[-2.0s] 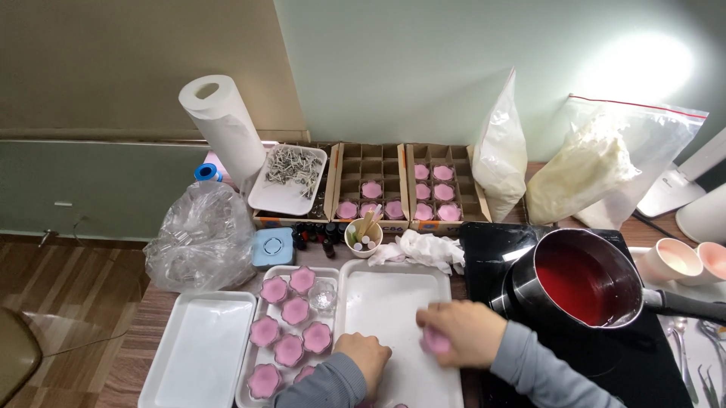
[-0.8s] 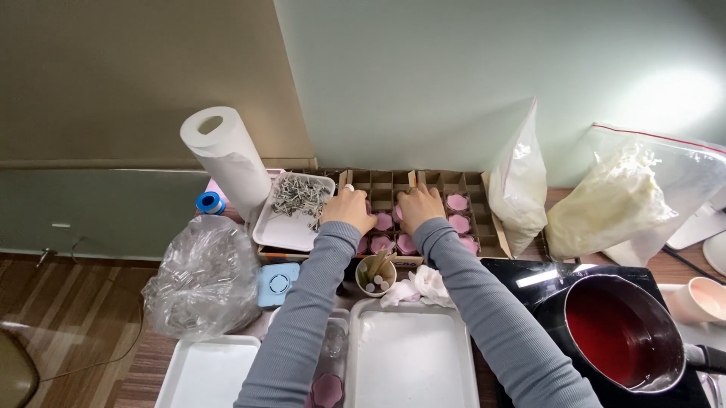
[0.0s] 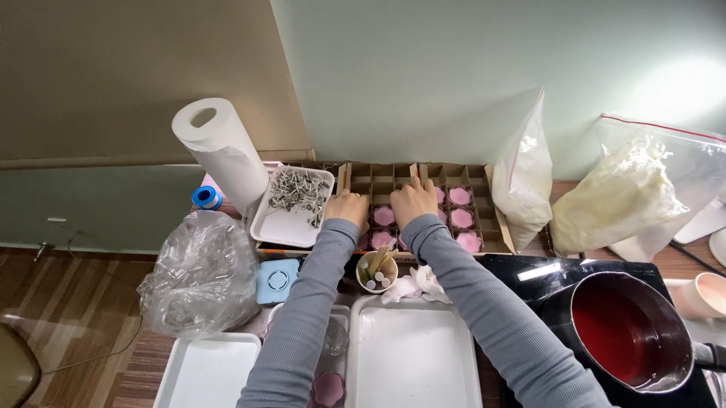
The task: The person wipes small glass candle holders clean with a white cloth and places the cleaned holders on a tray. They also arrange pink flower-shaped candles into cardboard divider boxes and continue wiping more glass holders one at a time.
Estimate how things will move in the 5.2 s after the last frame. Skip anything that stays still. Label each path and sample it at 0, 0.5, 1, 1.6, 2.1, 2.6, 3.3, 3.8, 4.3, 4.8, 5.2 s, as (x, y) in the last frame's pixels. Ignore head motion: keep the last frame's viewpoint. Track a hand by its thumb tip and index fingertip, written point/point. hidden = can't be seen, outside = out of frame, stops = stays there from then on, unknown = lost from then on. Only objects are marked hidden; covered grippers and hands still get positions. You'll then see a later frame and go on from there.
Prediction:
pink flower-shaped candle: hidden hidden hidden hidden hidden hidden hidden (375, 336) (367, 194) (373, 184) (378, 187)
pink flower-shaped candle: hidden hidden hidden hidden hidden hidden hidden (440, 345) (409, 192) (400, 185) (397, 191)
left hand: (359, 218)/(359, 210) (354, 225)/(355, 215) (343, 209)/(343, 214) (341, 213)/(342, 216) (350, 257)/(350, 247) outside outside (383, 352)/(371, 319) (375, 212)/(362, 182) (377, 200)/(372, 171) (377, 199)/(376, 175)
right hand: (402, 202)/(403, 205) (397, 202)/(400, 205) (395, 206)/(399, 208) (402, 219)/(402, 202) (399, 226)/(405, 204) (409, 374)/(404, 336) outside (439, 364)/(443, 331) (403, 203)/(417, 182) (400, 194)/(406, 177) (394, 201)/(410, 169)

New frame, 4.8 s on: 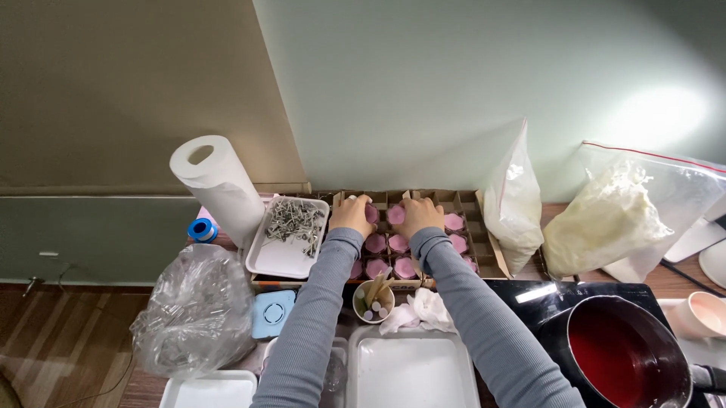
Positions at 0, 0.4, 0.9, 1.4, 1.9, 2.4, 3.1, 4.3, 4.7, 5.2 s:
pink flower-shaped candle: hidden hidden hidden hidden hidden outside (366, 234) (350, 221) (352, 220) hidden
small white tray of candle wicks: (287, 237) (287, 237) (287, 237) (287, 237) (287, 237) (287, 237) (287, 237) (288, 235) (291, 234) (298, 227)
left hand: (374, 229)/(368, 201) (374, 228)/(373, 204) (369, 226)/(373, 208) outside/(425, 388) outside outside (350, 296)/(328, 266) (288, 277)/(260, 257) (289, 270)/(262, 254) (298, 261)/(276, 256)
right hand: (396, 222)/(402, 206) (391, 230)/(405, 197) (409, 225)/(404, 214) (414, 264)/(405, 248) outside outside/(432, 404) (357, 243)/(374, 216) (347, 235)/(350, 211) (349, 200)/(349, 191) (326, 233)/(335, 222)

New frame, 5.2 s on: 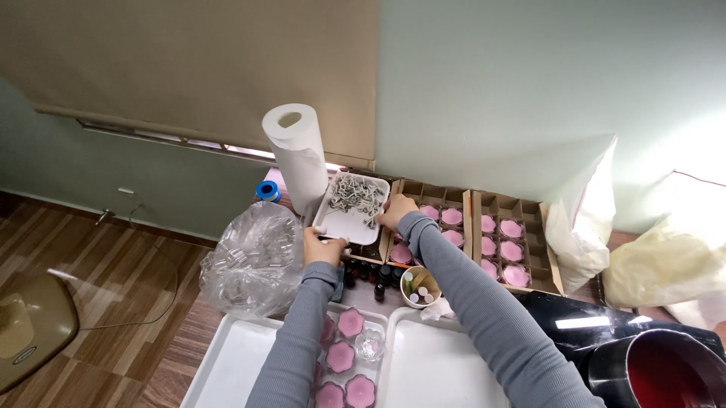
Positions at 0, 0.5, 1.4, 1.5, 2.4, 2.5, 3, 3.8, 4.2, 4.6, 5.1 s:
small white tray of candle wicks: (352, 207) (373, 198) (420, 209) stops
small clear glass candle holder: hidden hidden hidden hidden hidden hidden hidden (365, 235) (396, 302) (421, 365) (431, 375)
left hand: (345, 240)/(325, 230) (373, 234)/(353, 225) (393, 240)/(390, 237) (386, 236)/(384, 234) (362, 253)/(352, 236) (356, 243)/(354, 234) (359, 257)/(347, 237) (371, 251)/(355, 230) (395, 324)/(388, 288) (425, 397)/(416, 350) (436, 403)/(424, 363)
right hand: (376, 219)/(385, 210) (401, 211)/(401, 208) (448, 218)/(453, 210) (448, 219)/(454, 212) (415, 208)/(423, 196) (411, 209)/(419, 196) (412, 212)/(417, 200) (388, 227)/(387, 215) (413, 289)/(404, 265) (479, 332)/(472, 319) (456, 312)/(456, 305)

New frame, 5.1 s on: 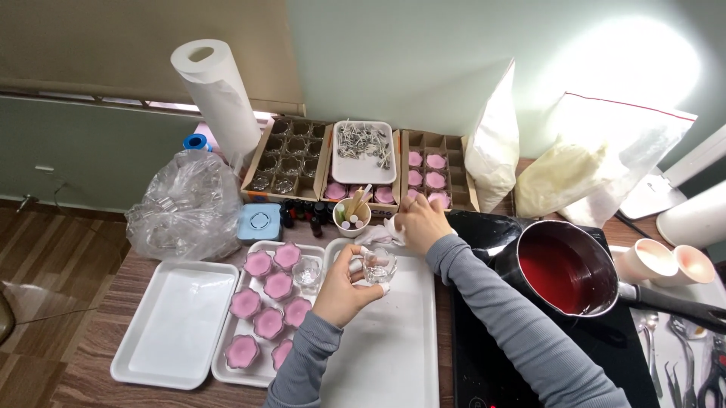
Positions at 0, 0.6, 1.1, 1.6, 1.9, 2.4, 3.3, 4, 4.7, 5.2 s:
small clear glass candle holder: (378, 266) (372, 267) (379, 267) (401, 290) (409, 301) (420, 302) (428, 318) (445, 325) (435, 317) (441, 321)
white wiping cloth: (399, 229) (405, 219) (406, 215) (417, 245) (432, 287) (431, 303) (437, 315) (459, 342) (472, 333) (469, 327)
left hand: (383, 288)/(371, 259) (382, 287)/(368, 259) (388, 288)/(375, 261) (405, 313)/(397, 273) (420, 323)/(409, 280) (430, 320)/(425, 284) (422, 308)/(438, 308) (453, 341)/(449, 301) (430, 313)/(441, 299) (428, 298)/(450, 309)
right hand: (401, 224)/(402, 219) (409, 202)/(409, 201) (431, 183)/(421, 170) (449, 244)/(441, 244) (452, 312)/(435, 296) (438, 328)/(427, 314) (443, 338)/(431, 322) (472, 354)/(455, 328) (475, 352)/(479, 330) (470, 320)/(466, 287)

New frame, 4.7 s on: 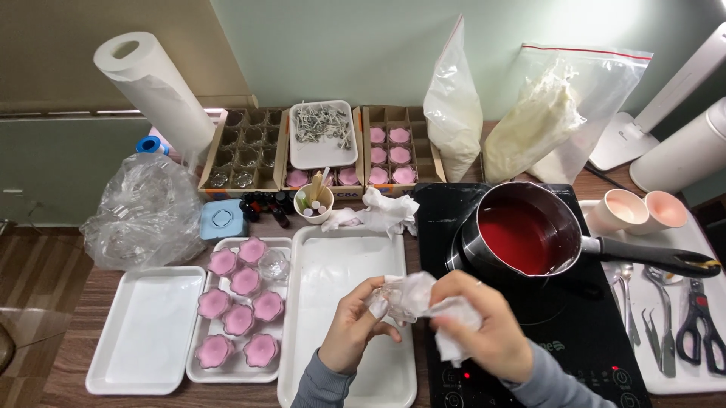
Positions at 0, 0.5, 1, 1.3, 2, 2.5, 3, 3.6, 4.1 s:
small clear glass candle holder: (394, 301) (400, 305) (409, 314) (399, 305) (388, 304) (389, 306) (383, 297) (399, 308) (390, 309)
white wiping cloth: (438, 312) (432, 305) (431, 304) (418, 311) (431, 339) (428, 343) (450, 294) (411, 311) (417, 309)
left hand: (388, 299)/(401, 283) (384, 284)/(409, 292) (390, 288)/(418, 307) (384, 283)/(414, 298) (395, 298)/(389, 294) (409, 315)/(393, 286) (363, 287)/(381, 280) (390, 287)/(397, 301) (375, 294)/(386, 296)
right hand: (432, 334)/(434, 311) (422, 302)/(416, 268) (416, 299)/(421, 284) (434, 307)/(419, 290) (432, 317)/(412, 317) (421, 340)/(401, 318) (454, 281)/(449, 261) (413, 295)/(397, 284) (423, 289)/(404, 275)

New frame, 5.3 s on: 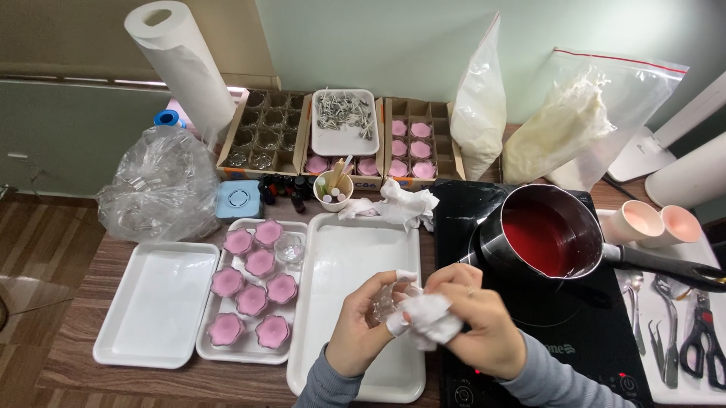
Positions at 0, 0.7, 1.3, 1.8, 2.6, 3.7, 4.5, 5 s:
small clear glass candle holder: (394, 304) (405, 299) (402, 291) (419, 306) (418, 302) (399, 304) (366, 262) (393, 247)
white wiping cloth: (429, 317) (427, 295) (442, 285) (445, 277) (416, 277) (407, 297) (389, 256) (431, 244)
left hand: (412, 315)/(412, 276) (422, 325)/(408, 268) (386, 276)/(408, 264) (395, 283)/(428, 280) (399, 282)/(415, 280) (422, 319)/(377, 276) (377, 277)/(355, 244) (394, 266)/(385, 238)
right hand: (425, 330)/(421, 310) (416, 318)/(405, 301) (468, 285)/(442, 253) (454, 277)/(442, 268) (425, 268)/(411, 261) (415, 275)/(395, 276) (371, 266)/(391, 262) (420, 244)/(430, 226)

